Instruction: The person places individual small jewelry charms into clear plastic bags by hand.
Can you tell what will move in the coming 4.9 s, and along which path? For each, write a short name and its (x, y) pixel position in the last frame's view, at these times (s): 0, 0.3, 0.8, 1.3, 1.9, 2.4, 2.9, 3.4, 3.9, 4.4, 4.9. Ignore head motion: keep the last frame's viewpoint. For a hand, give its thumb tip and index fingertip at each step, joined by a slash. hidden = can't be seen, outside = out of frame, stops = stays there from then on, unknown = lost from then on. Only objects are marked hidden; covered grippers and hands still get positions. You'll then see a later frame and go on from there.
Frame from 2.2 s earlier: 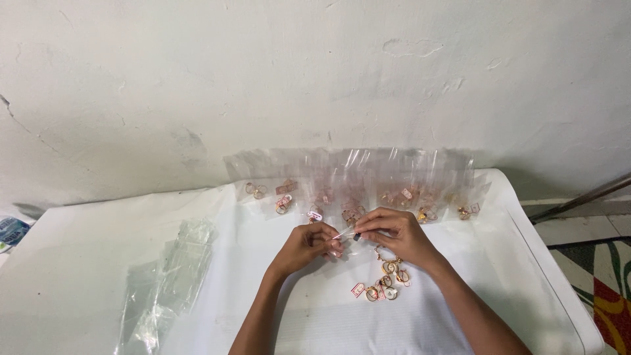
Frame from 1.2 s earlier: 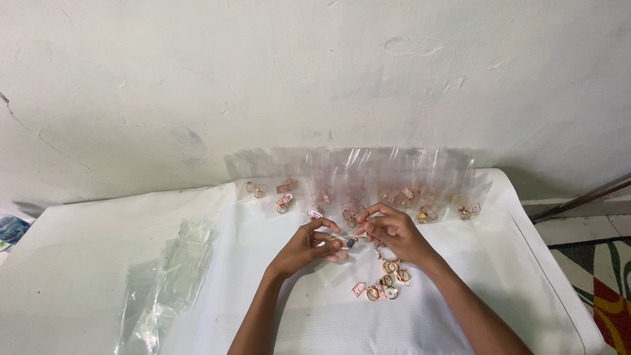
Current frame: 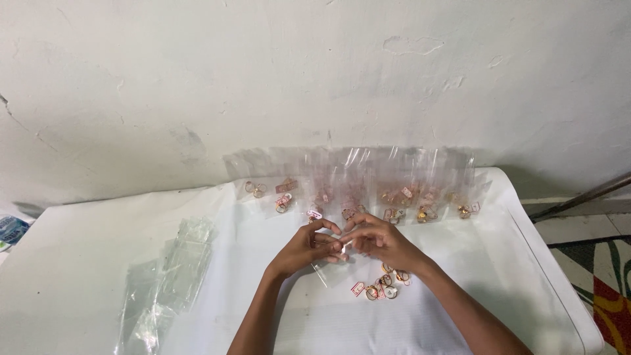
ring with dark blue stone: hidden hidden hidden (276, 202) (340, 246) (470, 200) (472, 218) (474, 223) (473, 224) (477, 232) (473, 231)
clear plastic bag: (335, 260) (339, 251) (336, 247) (275, 206) (338, 242) (471, 195) (473, 204) (471, 202) (469, 207) (471, 216) (468, 214)
left hand: (339, 247)/(339, 234) (340, 255)/(343, 238) (341, 260)/(346, 248) (269, 203)/(267, 194) (336, 248)/(335, 240) (331, 239)/(330, 228) stops
right hand: (353, 244)/(345, 242) (361, 235)/(357, 233) (359, 236)/(356, 233) (379, 211)/(369, 205) (349, 240)/(345, 224) (487, 184)/(479, 181) (488, 196)/(485, 187) (483, 174)/(485, 165) (480, 180)/(485, 176) (482, 188)/(493, 178) (478, 196)/(478, 187)

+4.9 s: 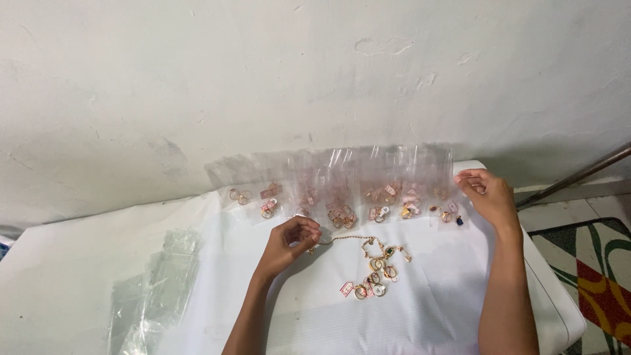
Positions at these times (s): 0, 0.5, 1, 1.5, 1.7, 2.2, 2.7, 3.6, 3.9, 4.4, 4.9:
ring with dark blue stone: (458, 221) (451, 208) (447, 222) (447, 222) (447, 222) (447, 222) (439, 212) (436, 205) stops
clear plastic bag: (453, 205) (451, 193) (448, 236) (448, 236) (448, 236) (448, 236) (449, 214) (440, 189) stops
bagged gold ring with tag: (448, 210) (444, 194) (496, 159) (412, 206) (407, 211) stops
left hand: (320, 239)/(319, 228) (321, 239)/(320, 229) (320, 241)/(320, 229) (321, 240)/(320, 228) (322, 240)/(321, 228) (321, 240)/(321, 230) (291, 218)/(286, 215) (301, 229)/(309, 215) (303, 226)/(308, 211) (313, 217)/(308, 199) (290, 211)/(284, 199)
right hand: (461, 187)/(461, 178) (462, 173)/(466, 166) (555, 164)/(552, 163) (427, 186)/(426, 181) (437, 181)/(436, 173) (438, 239)/(459, 218) (457, 236)/(447, 209) (351, 237)/(344, 234) (343, 224)/(336, 222) (342, 233)/(339, 230) (352, 227)/(344, 227)

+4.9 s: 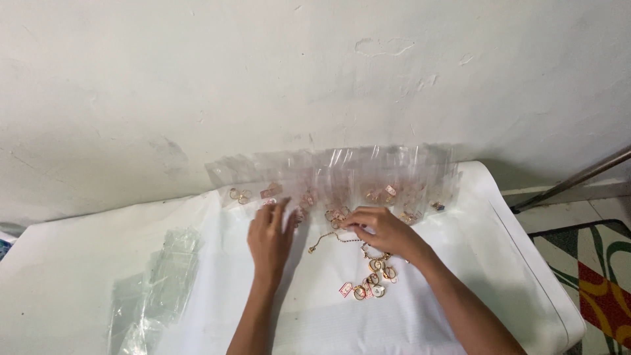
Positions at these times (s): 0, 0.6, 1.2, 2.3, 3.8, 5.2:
clear plastic bag: hidden hidden (178, 248) (274, 216) (323, 246) (324, 255)
gold ring: hidden hidden (373, 271) (344, 242) (341, 233) (341, 218)
left hand: (292, 211)/(287, 199) (228, 238)/(212, 221) (189, 219)/(181, 213) (264, 212)/(266, 212) (329, 240)/(324, 227) (320, 232)/(311, 214)
right hand: (356, 229)/(347, 228) (371, 272)/(366, 260) (376, 272)/(370, 270) (345, 242)/(341, 239) (343, 229)/(343, 223) (341, 224)/(344, 213)

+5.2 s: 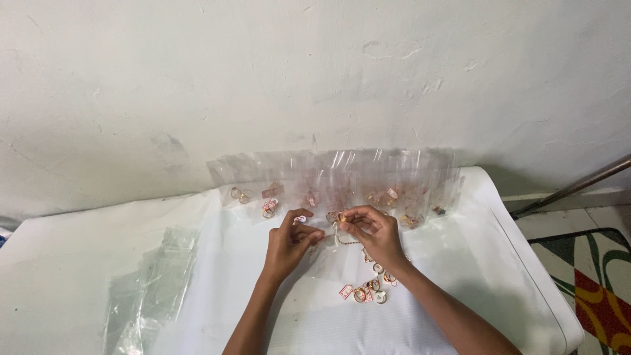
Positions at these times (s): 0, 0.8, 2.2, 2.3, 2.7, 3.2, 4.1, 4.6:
clear plastic bag: (323, 255) (328, 256) (326, 252) (326, 252) (326, 250) (325, 251) (326, 246) (320, 238)
gold ring: (341, 218) (332, 233) (336, 226) (337, 231) (336, 234) (331, 235) (329, 242) (325, 237)
left hand: (319, 232)/(311, 214) (326, 239)/(325, 230) (327, 245)/(332, 229) (326, 245)/(331, 229) (326, 245)/(331, 232) (326, 242)/(330, 229) (325, 257)/(322, 223) (323, 246)/(317, 227)
right hand: (341, 225)/(344, 213) (336, 238)/(334, 231) (341, 228)/(340, 219) (341, 227)/(340, 220) (344, 223)/(344, 233) (343, 227)/(340, 233) (341, 233)/(338, 237) (341, 233)/(333, 243)

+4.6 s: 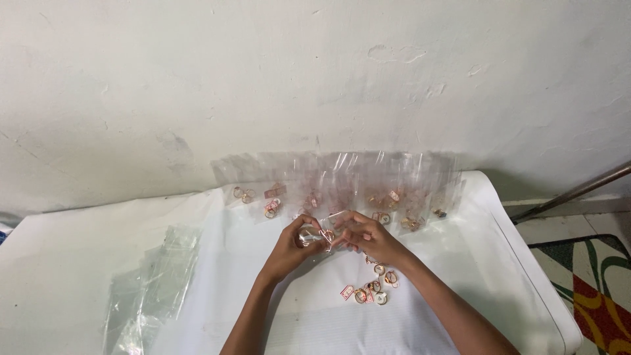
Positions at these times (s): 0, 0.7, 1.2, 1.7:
left hand: (324, 246)/(318, 227) (325, 243)/(321, 224) (327, 246)/(324, 227) (325, 246)/(319, 213)
right hand: (343, 233)/(334, 243) (342, 234)/(336, 238) (341, 238)/(334, 232) (351, 227)/(346, 220)

